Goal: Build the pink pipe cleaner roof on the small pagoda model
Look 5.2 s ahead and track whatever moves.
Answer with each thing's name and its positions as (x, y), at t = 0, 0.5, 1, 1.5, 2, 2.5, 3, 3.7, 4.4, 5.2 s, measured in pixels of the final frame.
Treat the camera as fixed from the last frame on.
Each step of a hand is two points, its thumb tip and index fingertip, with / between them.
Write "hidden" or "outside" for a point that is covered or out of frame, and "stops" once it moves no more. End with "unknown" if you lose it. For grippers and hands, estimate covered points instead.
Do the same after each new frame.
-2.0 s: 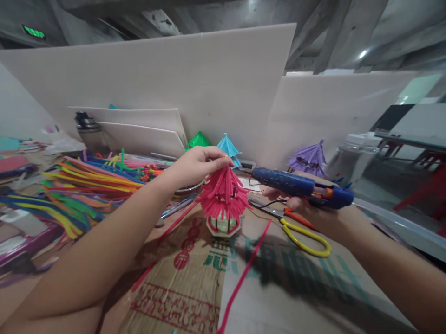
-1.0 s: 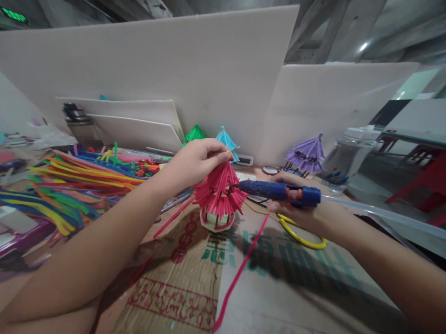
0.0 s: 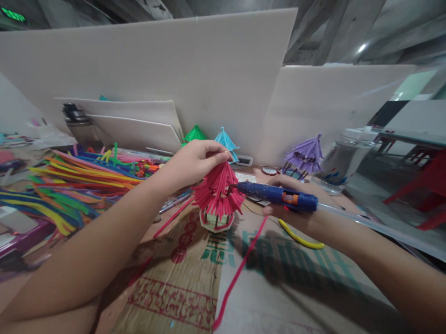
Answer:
blue hot glue gun: (276, 195) (275, 196) (275, 196) (278, 194) (280, 193) (280, 192) (284, 191) (285, 192) (279, 193) (276, 195)
right hand: (257, 208)/(268, 200) (255, 209)/(266, 200) (256, 207)/(267, 200) (258, 204)/(267, 195) (260, 203)/(265, 190) (261, 201)/(264, 187) (262, 202)/(266, 188) (263, 204)/(268, 190) (261, 204)/(269, 195) (260, 206)/(268, 197)

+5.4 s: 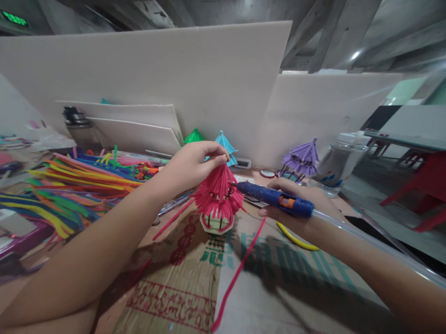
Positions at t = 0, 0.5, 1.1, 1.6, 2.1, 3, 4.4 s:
blue hot glue gun: (272, 198) (271, 198) (272, 197) (298, 167) (262, 159) hidden (262, 175)
right hand: (257, 207)/(266, 199) (257, 208)/(265, 200) (258, 208)/(265, 198) (285, 175)/(282, 184) (259, 168)/(260, 167) unknown

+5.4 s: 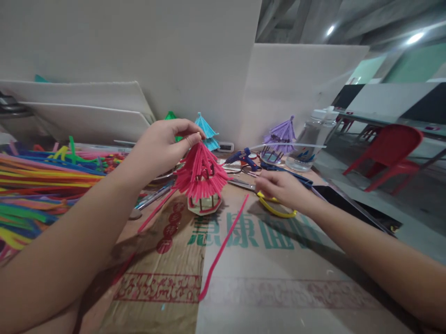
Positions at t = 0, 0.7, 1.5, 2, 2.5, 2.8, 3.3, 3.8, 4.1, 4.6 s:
pink-roofed pagoda model: (202, 178) (204, 182) (206, 184) stops
long pink pipe cleaner: (223, 246) (269, 191) (262, 176) (254, 219) (251, 221) (249, 219) (249, 223) (247, 224) (244, 223) (239, 220)
left hand: (201, 136)/(203, 140) (206, 139)/(207, 145) (212, 139)/(211, 146) (213, 139)/(212, 146) (216, 141)/(216, 148) (217, 142)/(216, 149) (217, 142)/(216, 149) (216, 143)/(215, 150) (219, 151)/(212, 155) (216, 150)/(212, 155)
right hand: (253, 182)/(254, 190) (251, 169)/(252, 166) (241, 165)/(237, 167) (230, 181)/(235, 188) (229, 180)/(234, 187) (228, 178)/(235, 187) (226, 181)/(233, 190) (227, 178)/(232, 186) (222, 181)/(233, 190) (221, 184)/(226, 194)

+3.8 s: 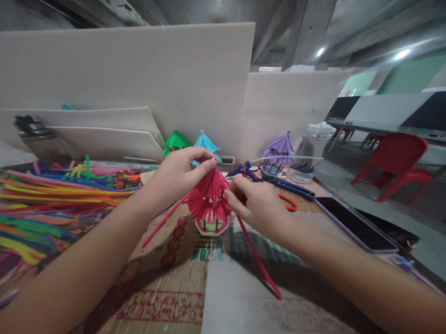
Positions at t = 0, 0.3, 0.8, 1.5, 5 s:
pink-roofed pagoda model: (211, 200) (211, 200) (210, 201) (210, 201) (225, 193)
long pink pipe cleaner: (247, 238) (244, 236) (240, 234) (241, 228) (237, 251)
scissors with yellow and orange handles: (285, 201) (285, 201) (285, 201) (285, 201) (296, 213)
left hand: (216, 161)/(216, 166) (219, 168)/(214, 171) (217, 167)/(213, 171) (216, 166)/(214, 170) (204, 211)/(212, 203)
right hand: (228, 193)/(233, 200) (223, 196)/(234, 204) (223, 198)/(227, 207) (225, 193)/(230, 202) (294, 232)/(282, 217)

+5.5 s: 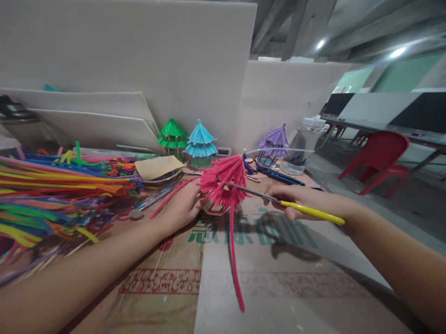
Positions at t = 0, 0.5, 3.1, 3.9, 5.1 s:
pink-roofed pagoda model: (224, 186) (225, 187) hidden (213, 177) (206, 189)
blue hot glue gun: (247, 162) (247, 162) (247, 162) (240, 160) (267, 137)
long pink pipe cleaner: (232, 246) (233, 251) (255, 262) stops
scissors with yellow and orange handles: (284, 203) (283, 205) (260, 199) stops
right hand: (285, 219)/(267, 207) (281, 224)/(266, 209) (252, 193)/(253, 195) (239, 168)/(242, 164) (257, 149)/(258, 148)

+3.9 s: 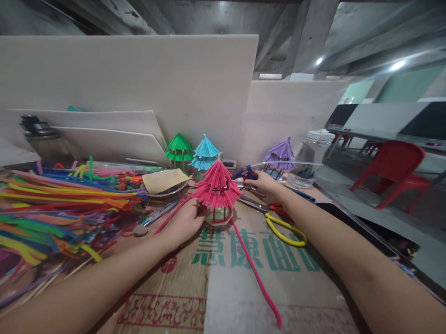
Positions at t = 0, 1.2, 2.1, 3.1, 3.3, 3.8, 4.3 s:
pink-roofed pagoda model: (218, 191) (212, 205) (211, 191) (212, 188) stops
blue hot glue gun: (245, 173) (273, 153) (272, 160) (273, 153) (268, 159) (247, 179) (245, 182)
left hand: (208, 210)/(213, 208) (210, 213)/(212, 207) (213, 216)/(206, 214) (206, 207)/(207, 201) (203, 203)/(202, 206) (202, 204)/(205, 201) (202, 204)/(203, 205)
right hand: (244, 181)/(247, 177) (263, 163)/(264, 162) (261, 168)/(263, 168) (261, 162)/(259, 167) (258, 166)/(254, 176) (240, 190)/(246, 182) (238, 192)/(243, 184)

